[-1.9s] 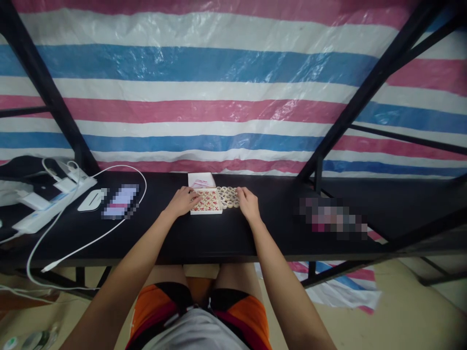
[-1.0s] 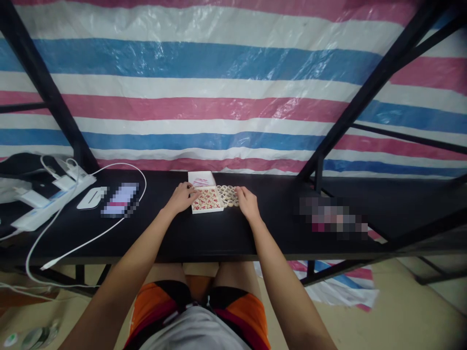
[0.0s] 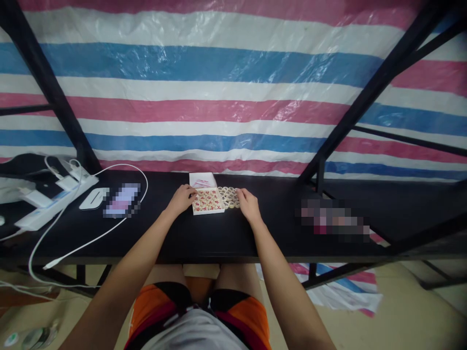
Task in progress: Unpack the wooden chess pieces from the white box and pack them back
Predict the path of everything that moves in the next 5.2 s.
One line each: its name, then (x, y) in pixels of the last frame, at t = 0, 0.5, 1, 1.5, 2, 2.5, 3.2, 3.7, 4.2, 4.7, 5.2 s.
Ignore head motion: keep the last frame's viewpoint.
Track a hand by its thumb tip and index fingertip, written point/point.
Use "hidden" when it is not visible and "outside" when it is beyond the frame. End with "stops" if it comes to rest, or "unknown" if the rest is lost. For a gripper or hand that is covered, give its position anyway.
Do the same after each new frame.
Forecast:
round wooden chess piece: (195, 198) (195, 198) (195, 198) (194, 197) (187, 192) (183, 199) hidden hidden (189, 198) stops
round wooden chess piece: (195, 203) (195, 203) (195, 203) (195, 203) (195, 203) (195, 203) (195, 201) (193, 199) (181, 200) (188, 205) (188, 205)
left hand: (196, 194)/(198, 194) (186, 193)/(186, 194) (187, 195)/(189, 193) (199, 200)/(198, 198) (191, 191)/(190, 191) (186, 198)/(182, 200) (200, 204)/(196, 201) (200, 205)/(196, 202) (186, 200)/(181, 199) (190, 202)/(183, 205) (191, 208)/(183, 209)
right hand: (239, 189)/(236, 198) (242, 189)/(239, 195) (248, 193)/(244, 194) (249, 191)/(246, 193) (256, 189)/(252, 189) (254, 192)/(251, 192) (251, 193)/(248, 192) stops

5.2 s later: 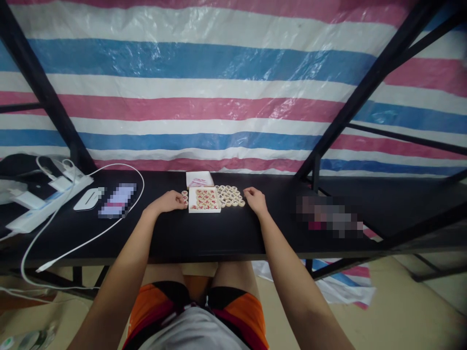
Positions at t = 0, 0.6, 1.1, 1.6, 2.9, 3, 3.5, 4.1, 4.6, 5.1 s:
round wooden chess piece: (193, 206) (193, 205) (191, 204) (180, 210) (184, 208) (184, 207) (185, 202) (186, 202) hidden hidden
left hand: (188, 207)/(180, 208) (201, 211)/(196, 209) (199, 212)/(196, 209) (186, 208)/(178, 209) (188, 211)/(176, 208) (188, 210)/(176, 208) (188, 207)/(178, 208) (190, 203)/(182, 206) (199, 202)/(201, 203) (200, 202)/(201, 199)

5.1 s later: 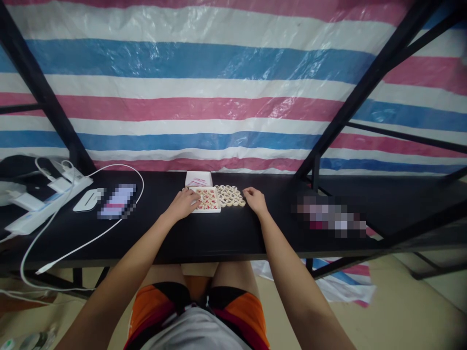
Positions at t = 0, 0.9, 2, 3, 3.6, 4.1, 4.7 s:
round wooden chess piece: (198, 196) (198, 196) (172, 193) (173, 187) stops
left hand: (200, 202)/(201, 200) (203, 204)/(203, 201) (177, 194)/(176, 193) (180, 197)/(182, 197) (181, 201)/(183, 199) (185, 200)/(184, 196) (186, 209)/(185, 194)

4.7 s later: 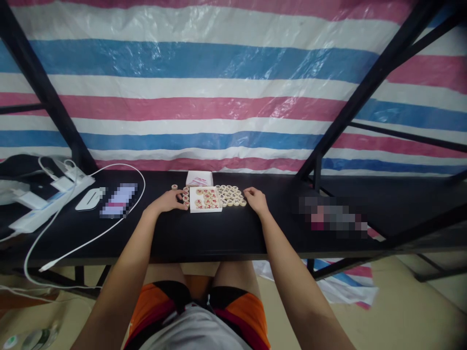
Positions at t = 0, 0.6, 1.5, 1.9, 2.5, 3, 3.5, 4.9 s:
left hand: (187, 209)/(186, 193) (189, 207)/(187, 195) (178, 192)/(178, 188) (181, 191)/(182, 186) (201, 201)/(203, 204) (202, 203)/(202, 203) (201, 203)/(202, 201) (202, 204)/(196, 207)

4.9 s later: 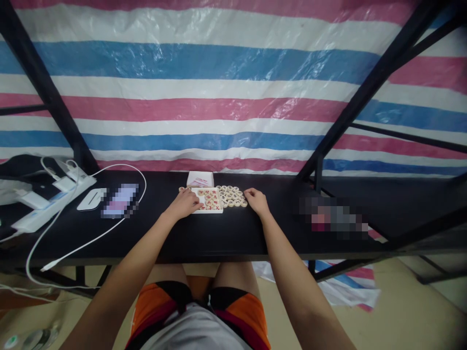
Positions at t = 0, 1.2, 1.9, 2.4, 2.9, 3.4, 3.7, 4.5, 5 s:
round wooden chess piece: (198, 200) (175, 199) (177, 202) (177, 200) (179, 198) (181, 195) stops
left hand: (203, 204)/(197, 208) (181, 191)/(177, 196) (178, 195)/(173, 202) (178, 198)/(173, 204) (179, 197)/(176, 202) (182, 198)/(178, 202) (180, 197)/(177, 200) (187, 206)/(180, 206) (187, 206)/(179, 204)
right hand: (246, 193)/(244, 194) (246, 193)/(244, 194) (231, 188)/(218, 197) unknown

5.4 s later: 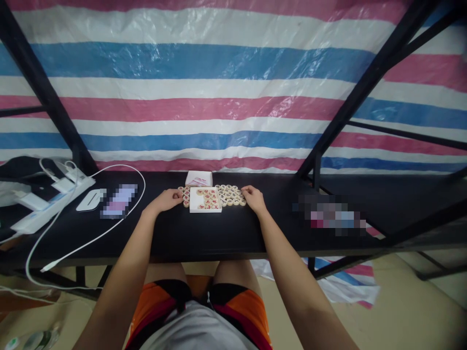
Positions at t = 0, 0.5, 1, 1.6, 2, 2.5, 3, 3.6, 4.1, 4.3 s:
round wooden chess piece: (200, 206) (200, 206) (200, 206) (200, 206) (200, 206) (201, 205) (200, 205) (199, 203) (197, 199) (186, 192)
left hand: (183, 200)/(180, 203) (184, 200)/(182, 203) (182, 200)/(182, 201) (181, 198)/(182, 200) (193, 197)/(194, 199) (206, 207)/(205, 208) (206, 209)/(204, 209) (205, 207)/(205, 207) (204, 202)/(204, 201) (191, 192)/(192, 192)

